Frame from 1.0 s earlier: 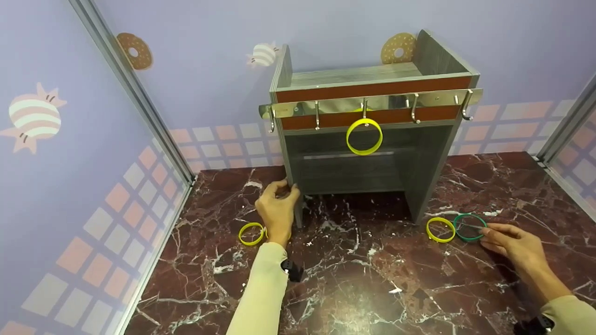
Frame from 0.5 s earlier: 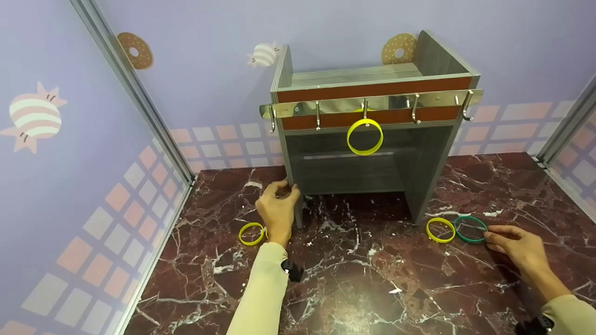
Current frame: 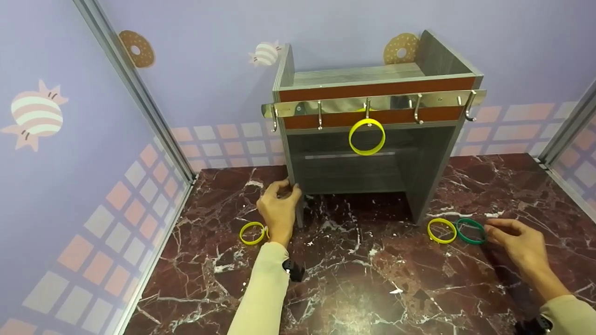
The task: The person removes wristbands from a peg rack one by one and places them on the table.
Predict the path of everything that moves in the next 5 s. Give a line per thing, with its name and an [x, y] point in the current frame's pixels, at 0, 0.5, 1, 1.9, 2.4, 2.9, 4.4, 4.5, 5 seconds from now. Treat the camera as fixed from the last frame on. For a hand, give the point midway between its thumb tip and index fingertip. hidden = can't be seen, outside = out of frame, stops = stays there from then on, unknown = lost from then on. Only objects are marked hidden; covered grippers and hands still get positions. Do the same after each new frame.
yellow wristband: [367, 137] [367, 137] [367, 137] [367, 137] [367, 137] [367, 137] [396, 129] [400, 131] [413, 145]
right hand: [478, 220] [463, 202] [435, 192] [402, 168] [385, 157] [375, 146] [410, 132] [414, 134] [427, 149]

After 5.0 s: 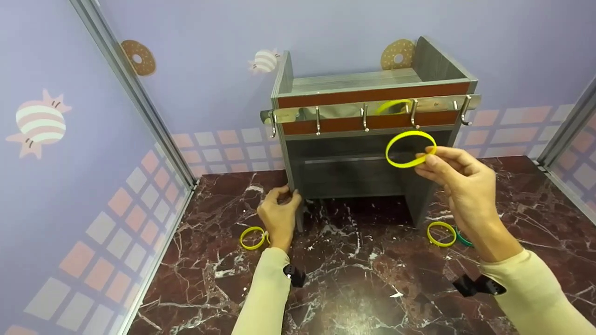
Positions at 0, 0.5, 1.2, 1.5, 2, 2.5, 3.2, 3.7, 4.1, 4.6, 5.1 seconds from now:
yellow wristband: [411, 149] [417, 160] [435, 180] [445, 185] [463, 190] [481, 195] [494, 205] [502, 216] [503, 222] [500, 228] [501, 232]
right hand: [424, 153] [430, 164] [446, 183] [457, 189] [476, 194] [492, 198] [504, 207] [511, 215] [511, 220] [507, 230] [507, 236]

